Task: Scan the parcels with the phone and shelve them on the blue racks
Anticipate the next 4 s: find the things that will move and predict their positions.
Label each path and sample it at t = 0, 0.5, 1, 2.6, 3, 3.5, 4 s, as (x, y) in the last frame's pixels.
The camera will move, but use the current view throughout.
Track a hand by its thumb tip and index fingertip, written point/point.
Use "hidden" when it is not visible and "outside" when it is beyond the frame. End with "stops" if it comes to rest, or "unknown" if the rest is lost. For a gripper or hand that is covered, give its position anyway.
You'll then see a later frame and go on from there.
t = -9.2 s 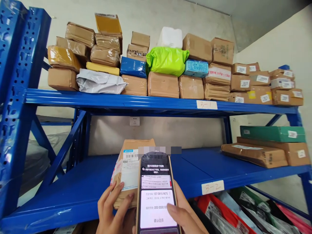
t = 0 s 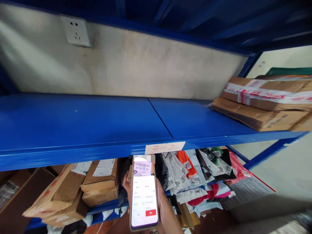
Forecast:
smartphone: (144, 194) (144, 193) (154, 192) hidden hidden hidden outside
flat cardboard box with black edge: hidden hidden (135, 174) outside outside outside hidden
right hand: (158, 184)/(145, 175) (158, 186)/(149, 176) (155, 213)/(161, 175) unknown

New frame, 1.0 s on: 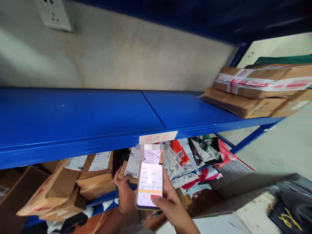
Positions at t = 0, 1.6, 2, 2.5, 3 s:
smartphone: (150, 180) hidden hidden hidden outside
flat cardboard box with black edge: (132, 166) outside outside outside hidden
left hand: (137, 179)/(131, 178) outside/(287, 18) outside/(302, 20) outside/(291, 18) unknown

